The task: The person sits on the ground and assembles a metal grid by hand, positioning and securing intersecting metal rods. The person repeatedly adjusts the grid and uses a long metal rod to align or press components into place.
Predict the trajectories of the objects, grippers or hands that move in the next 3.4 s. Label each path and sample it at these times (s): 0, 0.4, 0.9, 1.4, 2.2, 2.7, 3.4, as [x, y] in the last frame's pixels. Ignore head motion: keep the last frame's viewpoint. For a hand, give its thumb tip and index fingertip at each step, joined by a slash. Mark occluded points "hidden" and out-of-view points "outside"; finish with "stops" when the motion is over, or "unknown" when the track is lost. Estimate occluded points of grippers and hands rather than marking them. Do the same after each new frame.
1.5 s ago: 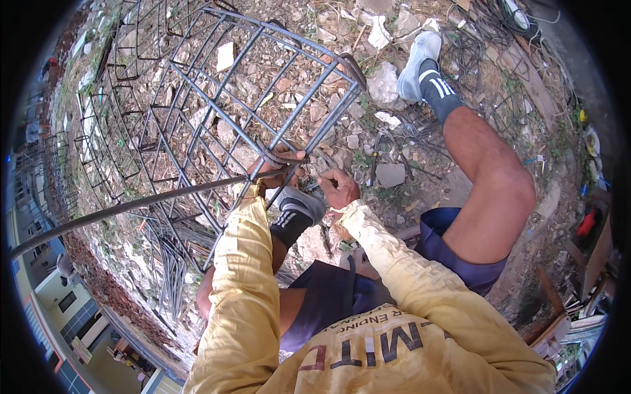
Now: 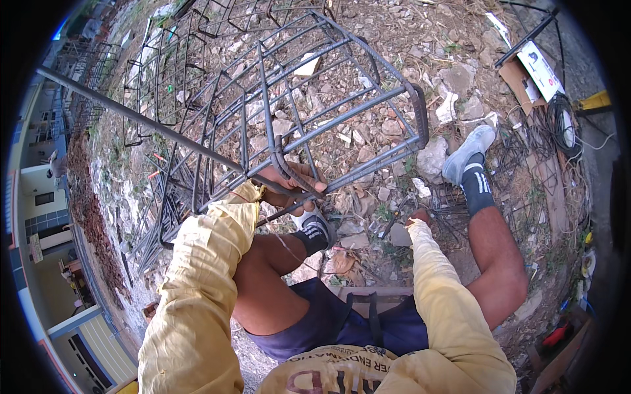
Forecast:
long-handled metal pincers: hidden hidden [399, 197] [529, 202] [365, 238] [361, 239] [382, 222]
left hand: [318, 185]/[322, 187] [322, 186]/[324, 188] [319, 173]/[326, 177] [320, 164]/[322, 178] [324, 166]/[330, 177] [312, 190]/[333, 176] [333, 169]/[327, 177]
right hand: [408, 221]/[413, 216] [413, 214]/[420, 212] [395, 196]/[402, 193] [557, 190]/[546, 163] [359, 243]/[359, 215] [358, 236]/[358, 213] [382, 235]/[394, 218]

